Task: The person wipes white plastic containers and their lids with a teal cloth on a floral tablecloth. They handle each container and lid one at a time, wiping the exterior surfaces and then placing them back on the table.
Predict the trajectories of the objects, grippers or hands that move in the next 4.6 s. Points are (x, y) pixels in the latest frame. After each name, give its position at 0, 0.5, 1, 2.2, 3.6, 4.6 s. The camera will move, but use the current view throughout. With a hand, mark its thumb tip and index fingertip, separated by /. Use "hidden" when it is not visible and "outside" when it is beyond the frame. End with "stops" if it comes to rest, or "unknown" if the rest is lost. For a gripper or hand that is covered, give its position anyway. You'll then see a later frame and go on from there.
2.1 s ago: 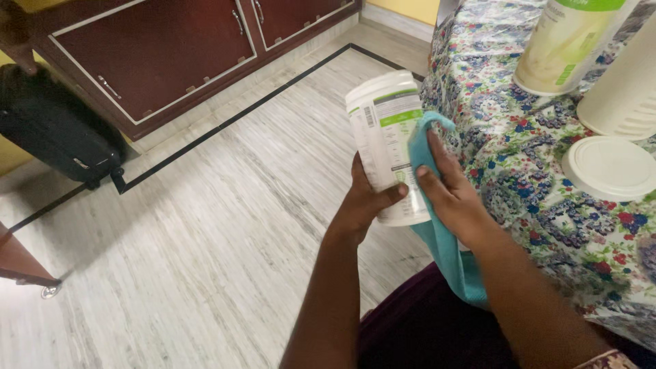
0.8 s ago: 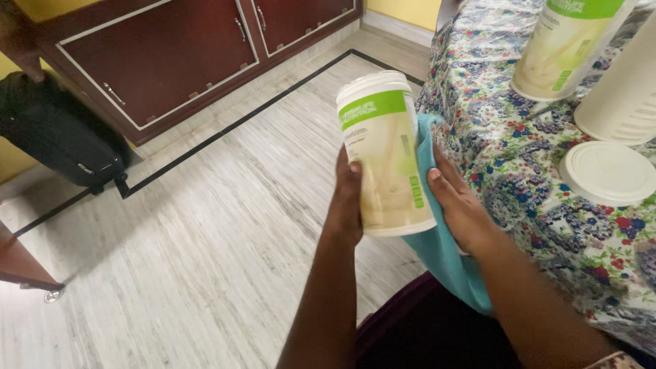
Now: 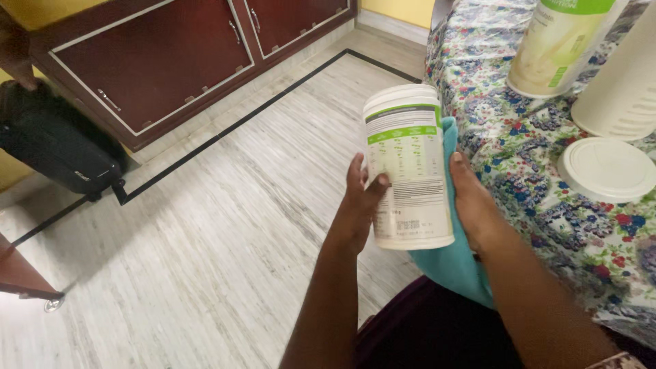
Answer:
white plastic container with green label: (408, 169) (392, 172) (392, 173) (418, 187) (413, 173) (401, 166)
teal cloth: (454, 236) (436, 237) (437, 240) (464, 221) (465, 209) (443, 211)
left hand: (386, 177)/(359, 157) (397, 184)/(363, 168) (387, 188)/(369, 165) (387, 178)/(381, 165) (331, 176)/(363, 174) (321, 172)/(353, 169)
right hand: (455, 155)/(437, 141) (420, 175)/(431, 144) (422, 174)/(430, 148) (464, 141)/(449, 124) (510, 139)/(491, 153) (477, 170)/(473, 163)

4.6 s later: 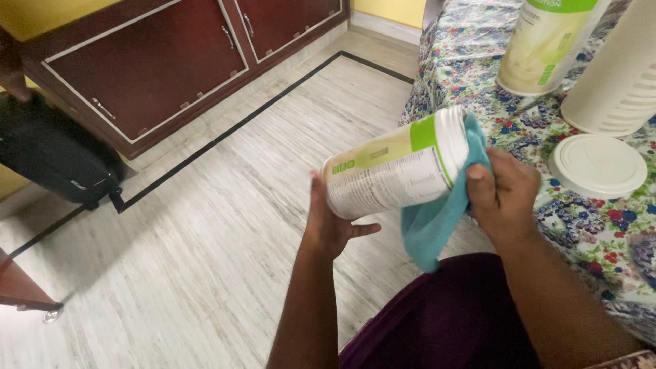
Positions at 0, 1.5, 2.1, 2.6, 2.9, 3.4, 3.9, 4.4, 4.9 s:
white plastic container with green label: (398, 167) (394, 145) outside outside outside outside stops
white round plastic lid: (599, 165) (599, 165) (599, 165) (599, 165) (599, 165) (584, 168) outside outside outside
teal cloth: (443, 210) (432, 194) outside outside outside outside outside outside outside
left hand: (317, 175)/(350, 170) (388, 165)/(371, 137) outside/(582, 72) outside outside outside outside outside outside
right hand: (476, 168)/(471, 160) (439, 162)/(449, 127) outside outside outside outside outside outside outside

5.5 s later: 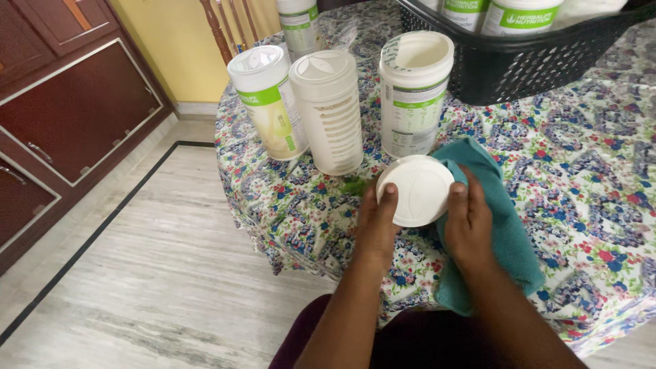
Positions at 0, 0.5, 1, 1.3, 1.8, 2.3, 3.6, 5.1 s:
white plastic container with green label: (413, 96) (413, 96) (413, 96) (413, 96) (413, 96) (412, 79) (381, 194) (372, 193)
white round plastic lid: (416, 191) (391, 187) (400, 179) (406, 174) (382, 122) (459, 122) (458, 205) (439, 200)
teal cloth: (492, 220) (478, 212) (476, 211) (481, 216) (557, 185) (555, 180) stops
left hand: (386, 188)/(394, 174) (373, 190)/(385, 174) (392, 195)/(411, 189) (367, 170)/(389, 159) (350, 110)/(366, 100) (423, 97)/(378, 99) (399, 245)/(402, 164) (404, 244)/(406, 164)
right hand: (457, 186)/(452, 168) (494, 185)/(479, 181) (408, 215)/(403, 180) (412, 204)/(421, 167) (466, 146)/(484, 99) (447, 163)/(482, 84) (450, 255)/(467, 158) (441, 212)/(455, 160)

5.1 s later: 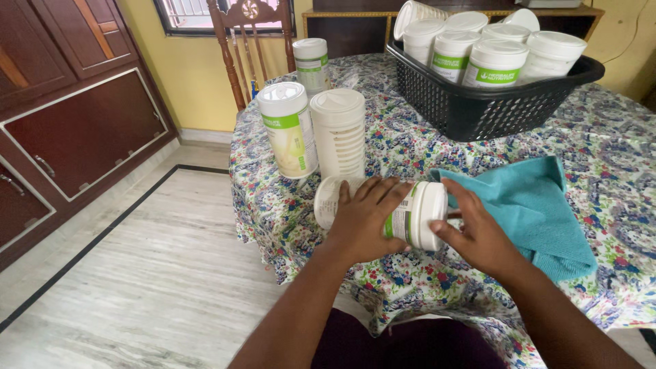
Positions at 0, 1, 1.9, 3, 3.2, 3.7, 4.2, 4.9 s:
white plastic container with green label: (377, 209) (397, 193) (402, 160) (396, 191) stops
white round plastic lid: (434, 216) (442, 175) (408, 117) (411, 148) stops
white plastic container with green label: (313, 71) (313, 71) (313, 71) (313, 71) (313, 71) (317, 71) (319, 75) (373, 57)
white round plastic lid: (310, 46) (310, 46) (310, 46) (310, 46) (310, 46) (311, 49) (320, 63) (355, 9)
left hand: (405, 251)/(408, 184) (430, 215)/(402, 146) (328, 145)/(323, 126) (306, 70)/(307, 43) (297, 66)/(306, 38) (317, 72)/(309, 47) (325, 77)/(319, 37) (364, 9)/outside
right hand: (436, 225)/(446, 185) (445, 212)/(460, 154) (403, 132)/(422, 90) (389, 114)/(386, 92) (391, 134)/(387, 103) (400, 123)/(391, 91) (402, 114)/(398, 81) (457, 123)/(449, 110)

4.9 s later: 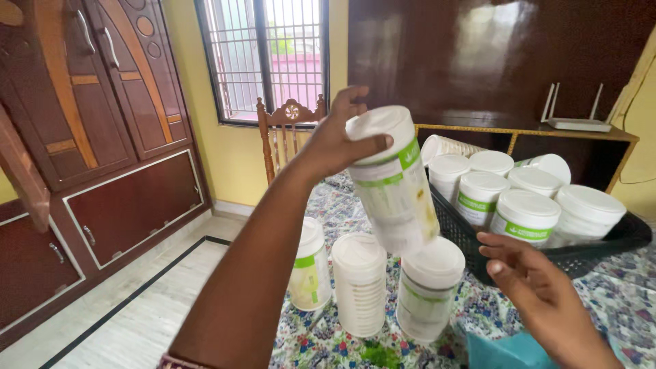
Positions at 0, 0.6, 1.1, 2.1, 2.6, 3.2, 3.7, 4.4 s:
white plastic container with green label: (396, 188) (445, 363) (439, 357) (417, 302) (422, 312) (421, 309) (425, 308) (420, 311)
white round plastic lid: (379, 129) (437, 275) (442, 284) (459, 289) (475, 301) (468, 302) (479, 292) (473, 315)
left hand: (388, 143)/(361, 89) (446, 334)/(424, 245) (436, 353)/(383, 254) (436, 348)/(411, 262) (443, 358)/(428, 269) (433, 351)/(427, 263) (441, 356)/(429, 266) (437, 363)/(425, 269)
right hand: (492, 269)/(482, 244) outside/(472, 294) (435, 368)/(484, 304) (549, 309)/(542, 289) (462, 296)/(472, 267) (487, 335)/(467, 277) (495, 274)/(488, 294) (473, 365)/(457, 274)

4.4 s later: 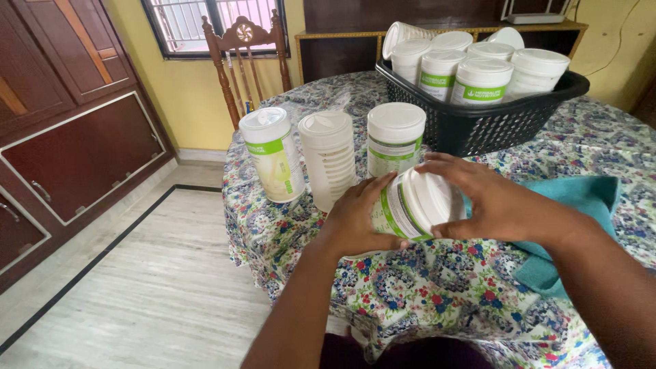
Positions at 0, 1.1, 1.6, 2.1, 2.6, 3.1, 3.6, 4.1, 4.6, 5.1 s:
teal cloth: (564, 217) (564, 217) (564, 217) (564, 217) (547, 213) (495, 222) (494, 214) (469, 218) (470, 216) (474, 217)
white plastic container with green label: (387, 211) (323, 197) stops
white round plastic lid: (433, 201) (434, 226) (424, 219) (409, 237) (423, 239) (418, 241) (421, 238) (412, 238) stops
left hand: (404, 248)/(390, 171) (333, 209)/(275, 185) (420, 238)/(416, 215) (399, 235)/(390, 207) (426, 266)/(399, 220) (424, 265)/(390, 217) (422, 265)/(388, 217) stops
right hand: (433, 238)/(417, 164) (435, 244)/(455, 203) (460, 221)/(462, 200) (456, 213)/(466, 199) (458, 221)/(463, 211) (421, 232)/(424, 215) (437, 238)/(427, 227) (417, 261)/(406, 253) (430, 259)/(417, 253) (411, 233)/(403, 224)

